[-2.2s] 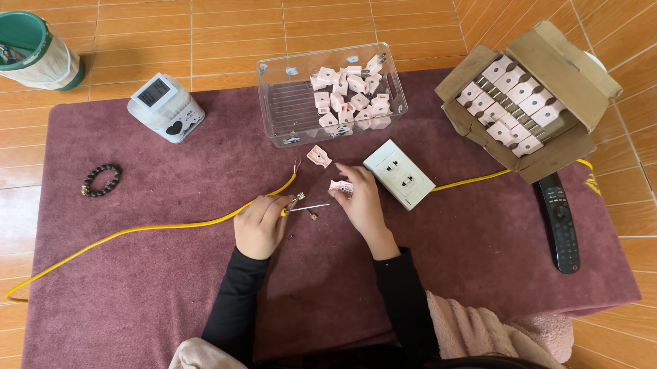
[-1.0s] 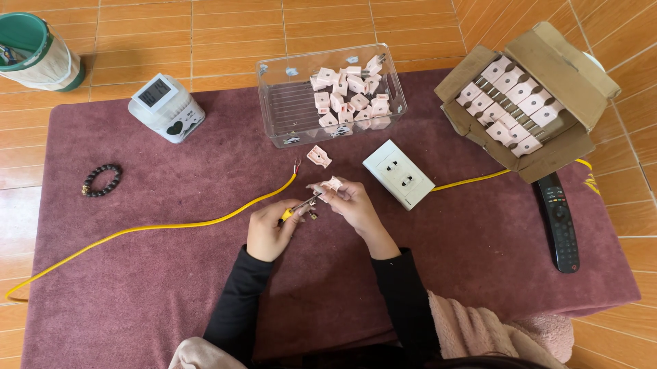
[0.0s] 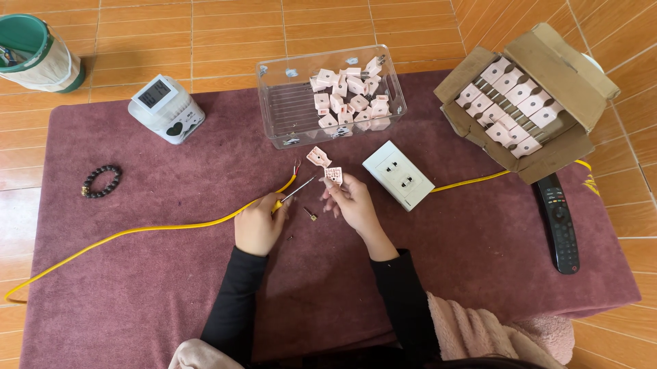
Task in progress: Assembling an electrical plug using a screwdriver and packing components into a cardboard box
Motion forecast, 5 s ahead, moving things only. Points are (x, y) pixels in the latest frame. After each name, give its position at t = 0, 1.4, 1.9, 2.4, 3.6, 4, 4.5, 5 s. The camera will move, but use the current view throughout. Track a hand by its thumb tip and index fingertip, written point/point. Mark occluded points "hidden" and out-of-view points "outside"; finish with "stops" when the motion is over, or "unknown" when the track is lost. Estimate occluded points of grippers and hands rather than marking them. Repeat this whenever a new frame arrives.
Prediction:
pink plug housing base: (334, 175) (313, 182) (320, 179) (339, 169) (314, 195) (317, 199) (313, 205) (309, 212)
left hand: (287, 204)/(282, 201) (296, 207)/(301, 199) (289, 203)/(297, 207) (283, 198)/(280, 190) (292, 208)/(294, 203) (297, 211)/(296, 205) (289, 203)/(290, 202) (296, 212)/(297, 214)
right hand: (327, 180)/(325, 182) (319, 191)/(310, 169) (326, 186)/(323, 171) (338, 177)/(341, 169) (309, 212)/(307, 200) (307, 212)/(306, 207) (307, 208)/(303, 209) (305, 222)/(301, 221)

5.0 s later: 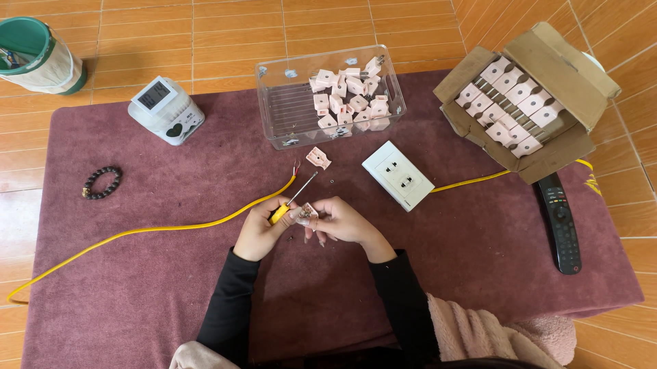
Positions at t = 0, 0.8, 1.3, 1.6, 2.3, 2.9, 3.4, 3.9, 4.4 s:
yellow-handled screwdriver: (286, 205) (278, 196) (293, 204) (296, 208) (295, 201) (297, 199) (287, 191) (283, 204) (280, 206)
pink plug housing base: (309, 212) (318, 198) (335, 181) (335, 182) (337, 183) (340, 181) (328, 189) (320, 193) (327, 190)
metal plug prong: (302, 213) (313, 186) (333, 172) (333, 171) (333, 174) (336, 172) (324, 179) stops
metal plug prong: (311, 215) (311, 215) (311, 215) (311, 215) (311, 215) (311, 215) (311, 215) (308, 208) (305, 201)
left hand: (296, 213)/(297, 214) (289, 199)/(289, 188) (292, 211)/(292, 205) (293, 210)/(295, 209) (295, 208)/(298, 197) (295, 202)/(300, 191) (288, 195)/(287, 192) (288, 200)/(283, 201) (296, 206)/(298, 200)
right hand: (305, 223)/(301, 221) (313, 198)/(312, 205) (327, 183)/(329, 181) (329, 184)/(330, 180) (332, 184)/(334, 184) (333, 184)/(337, 185) (322, 185)/(320, 198) (315, 191)/(310, 201) (328, 187)/(319, 199)

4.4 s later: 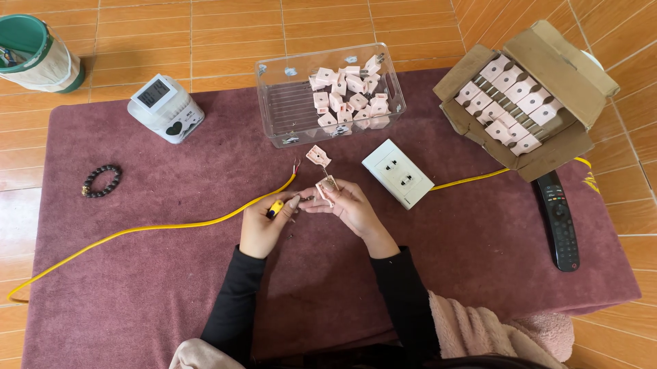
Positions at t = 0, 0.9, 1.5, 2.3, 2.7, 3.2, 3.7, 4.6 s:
yellow-handled screwdriver: (279, 205) (280, 209) (265, 206) (279, 212) (284, 207) (286, 209) (286, 209) (294, 207)
pink plug housing base: (326, 189) (329, 191) (316, 208) (314, 213) (314, 212) (315, 218) (315, 228) (337, 181)
metal plug prong: (326, 175) (327, 177) (308, 194) (303, 200) (304, 200) (302, 206) (310, 212) (345, 172)
metal plug prong: (305, 200) (305, 205) (295, 205) (301, 210) (302, 209) (302, 213) (317, 196) (339, 168)
left hand: (296, 205)/(298, 199) (297, 206)/(297, 202) (287, 200)/(290, 203) (297, 207)/(299, 209) (298, 209)/(298, 207) (299, 213)/(297, 214) (299, 216)/(298, 207) (293, 211)/(296, 206)
right hand: (327, 186)/(318, 198) (329, 189)/(319, 199) (317, 199)/(311, 210) (311, 206)/(310, 219) (310, 209)/(314, 223) (308, 215)/(315, 229) (308, 224)/(307, 231) (333, 183)/(334, 178)

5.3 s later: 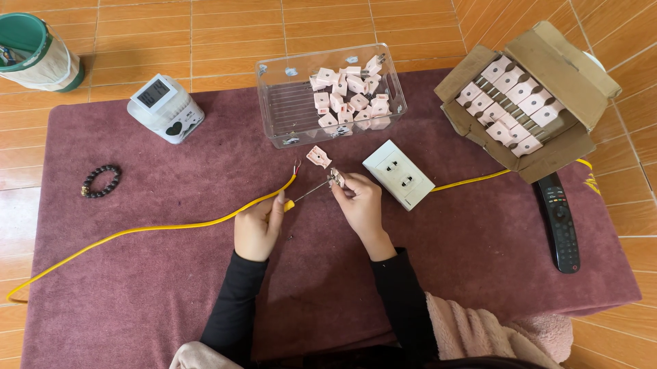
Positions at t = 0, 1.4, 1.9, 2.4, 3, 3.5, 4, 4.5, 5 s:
pink plug housing base: (338, 178) (341, 175) (342, 173) (333, 173) (324, 185) (320, 193) (314, 197) stops
pink plug housing cover: (319, 157) (319, 157) (319, 157) (319, 157) (293, 169) (289, 196) (306, 199) stops
metal plug prong: hidden hidden hidden hidden hidden (327, 178) (312, 182) stops
metal plug prong: hidden hidden hidden hidden hidden (319, 178) (305, 182) stops
left hand: (280, 199)/(287, 206) (295, 202)/(298, 193) (291, 198)/(292, 188) (282, 204)/(278, 192) (292, 196)/(276, 171) (296, 204)/(283, 180) (308, 213)/(306, 190) stops
right hand: (333, 182)/(336, 175) (335, 179)/(338, 172) (337, 176)/(338, 170) (331, 170)/(325, 163) (327, 178)/(313, 182) (317, 191)/(309, 194) (308, 202)/(305, 200) (307, 209)/(305, 200) (309, 208)/(305, 198)

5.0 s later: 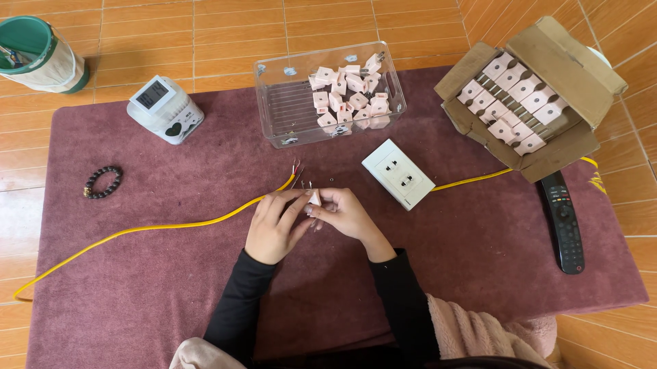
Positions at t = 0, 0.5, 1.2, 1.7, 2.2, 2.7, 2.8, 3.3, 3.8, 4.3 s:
yellow-handled screwdriver: (282, 203) (282, 203) (282, 203) (282, 203) (282, 203) (282, 203) (282, 203) (283, 205) (284, 199) (269, 217)
pink plug housing base: (315, 199) (315, 198) (314, 198) (315, 198) (307, 233) (298, 212) (304, 205) (345, 166) (361, 159) (352, 166)
pink plug housing cover: (311, 199) (311, 199) (309, 198) (310, 198) (307, 235) (296, 211) (303, 205) (345, 166) (361, 159) (352, 166)
metal plug prong: (310, 184) (311, 182) (309, 184) (310, 184) hidden hidden hidden (349, 152) (367, 145) (358, 152)
metal plug prong: (303, 184) (305, 183) (303, 184) (303, 185) hidden hidden hidden (341, 151) (360, 143) (350, 151)
left hand: (312, 215)/(311, 192) (309, 215)/(311, 195) (307, 217)/(307, 197) (310, 217)/(307, 196) (305, 237)/(307, 209) (304, 211)/(295, 201) (296, 203)/(290, 198) (282, 219)/(286, 192) (268, 192)/(273, 188) (280, 207)/(274, 213)
right hand: (310, 210)/(307, 200) (309, 212)/(307, 195) (308, 213)/(305, 198) (311, 208)/(306, 203) (308, 238)/(306, 238) (304, 221)/(301, 208) (307, 212)/(305, 198) (339, 174)/(345, 163) (353, 165)/(358, 161) (346, 170)/(350, 170)

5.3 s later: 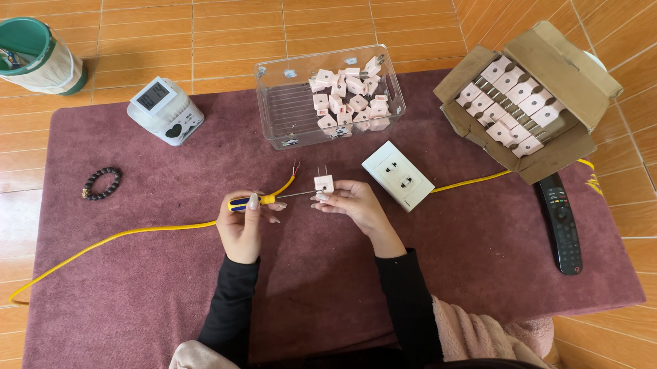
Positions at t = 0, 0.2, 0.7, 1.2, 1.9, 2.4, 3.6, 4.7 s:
yellow-handled screwdriver: (271, 199) (274, 198) (275, 198) (281, 199) (298, 194) (284, 187) (293, 210) (296, 201)
pink plug housing base: (324, 184) (322, 187) (322, 186) (325, 186) (359, 166) (345, 170) (332, 173) (335, 172)
pink plug housing cover: (324, 184) (322, 187) (322, 186) (325, 186) (359, 166) (345, 170) (332, 173) (334, 172)
metal plug prong: (326, 170) (323, 172) (324, 172) (326, 171) (368, 151) (352, 155) (339, 160) hidden
metal plug prong: (318, 171) (316, 173) (316, 173) (317, 172) (361, 148) (345, 154) (331, 159) hidden
small screw: (320, 190) (321, 189) (321, 189) (322, 189) (336, 179) (345, 172) (332, 176) hidden
left hand: (251, 199)/(256, 195) (254, 198)/(258, 193) (256, 198)/(259, 193) (265, 201)/(266, 195) (294, 200)/(290, 192) (276, 194)/(276, 186) (291, 216)/(289, 210) (291, 204)/(295, 193)
right hand: (323, 198)/(322, 188) (323, 199)/(321, 191) (324, 199)/(322, 191) (325, 194)/(324, 190) (356, 166)/(355, 166) (341, 177)/(343, 167) (330, 187)/(332, 176) (333, 183)/(341, 170)

